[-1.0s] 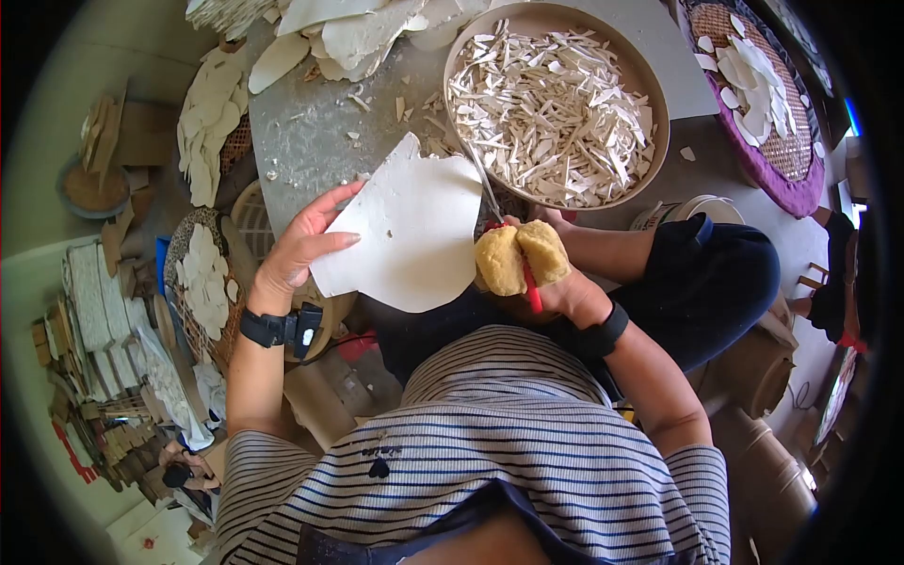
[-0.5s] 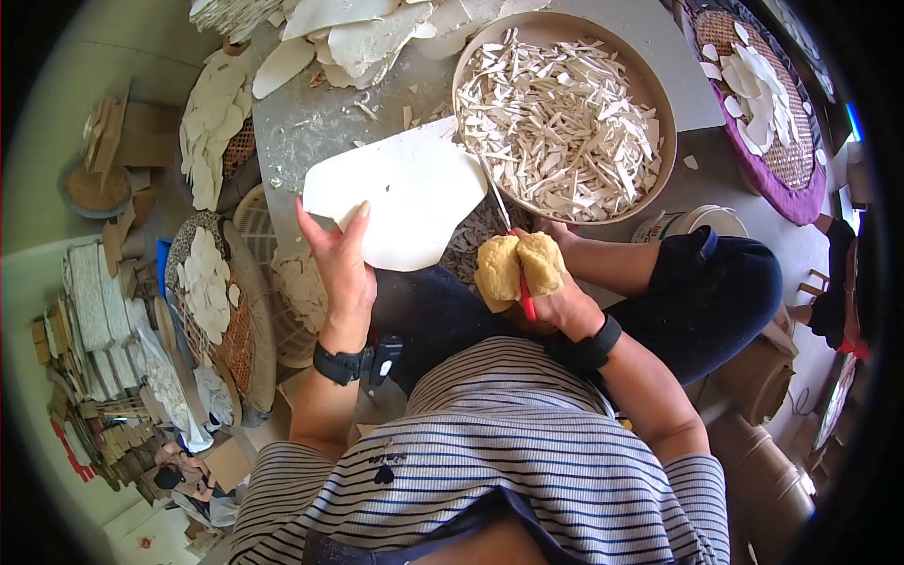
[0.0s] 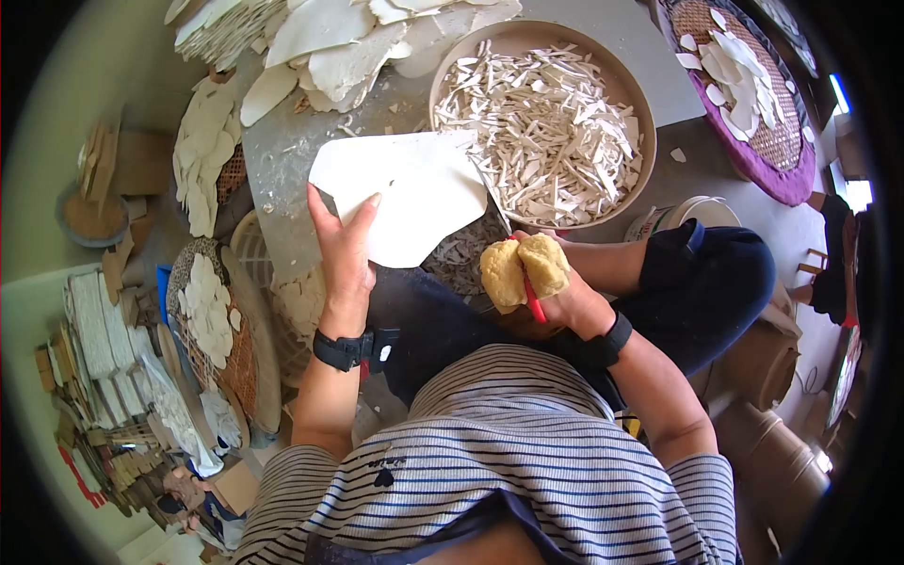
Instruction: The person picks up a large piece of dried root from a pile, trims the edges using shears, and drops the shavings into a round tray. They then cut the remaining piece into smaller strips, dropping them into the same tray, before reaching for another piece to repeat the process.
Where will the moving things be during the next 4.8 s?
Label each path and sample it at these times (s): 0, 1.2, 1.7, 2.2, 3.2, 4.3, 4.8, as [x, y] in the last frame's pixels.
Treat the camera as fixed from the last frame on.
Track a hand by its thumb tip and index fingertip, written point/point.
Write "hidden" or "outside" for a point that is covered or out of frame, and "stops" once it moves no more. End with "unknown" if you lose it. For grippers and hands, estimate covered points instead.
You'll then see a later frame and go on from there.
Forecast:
shears with yellow-padded red handles: [516, 244] [524, 245] [524, 241] [517, 249] [484, 267] [498, 236] [497, 241]
large white dried root slice: [403, 191] [426, 200] [422, 202] [217, 149] hidden hidden hidden
small white dried root slice: hidden hidden hidden hidden hidden [397, 155] [408, 187]
left hand: [374, 200]/[319, 176] [398, 203]/[350, 162] [393, 200]/[358, 152] [202, 187]/[196, 170] outside [393, 178]/[381, 153] [388, 209]/[351, 179]
right hand: [505, 277]/[499, 262] [509, 271]/[499, 252] [514, 263]/[504, 248] [522, 256]/[506, 253] [477, 306]/[469, 285] [487, 271]/[464, 271] [492, 266]/[471, 250]

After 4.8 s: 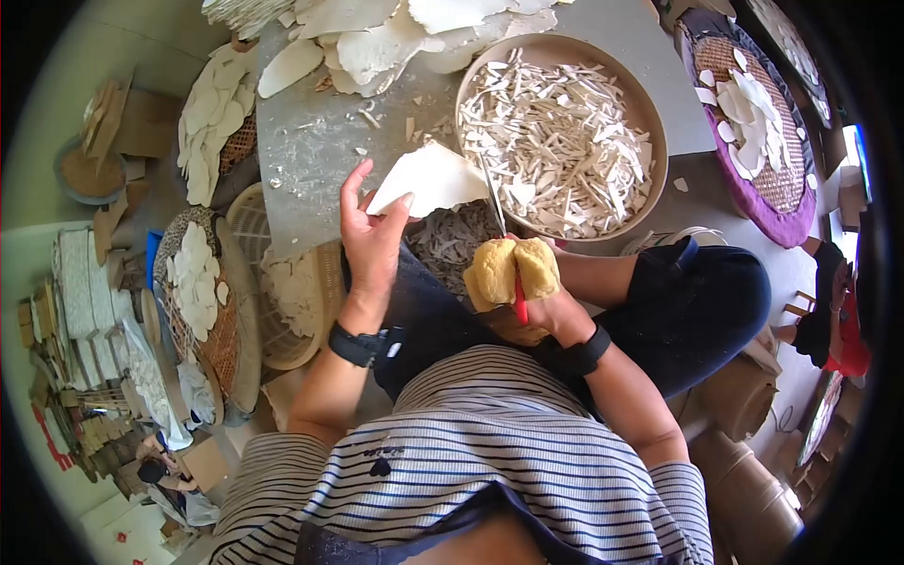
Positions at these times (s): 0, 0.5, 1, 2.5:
shears with yellow-padded red handles: [507, 244] [496, 254] [491, 253] [506, 252]
small white dried root slice: [429, 179] [420, 183] [429, 200] [430, 195]
left hand: [406, 198]/[373, 163] [404, 186]/[387, 164] [408, 195]/[399, 170] [411, 206]/[404, 177]
right hand: [499, 268]/[480, 250] [480, 292]/[469, 274] [472, 295]/[466, 275] [490, 294]/[480, 275]

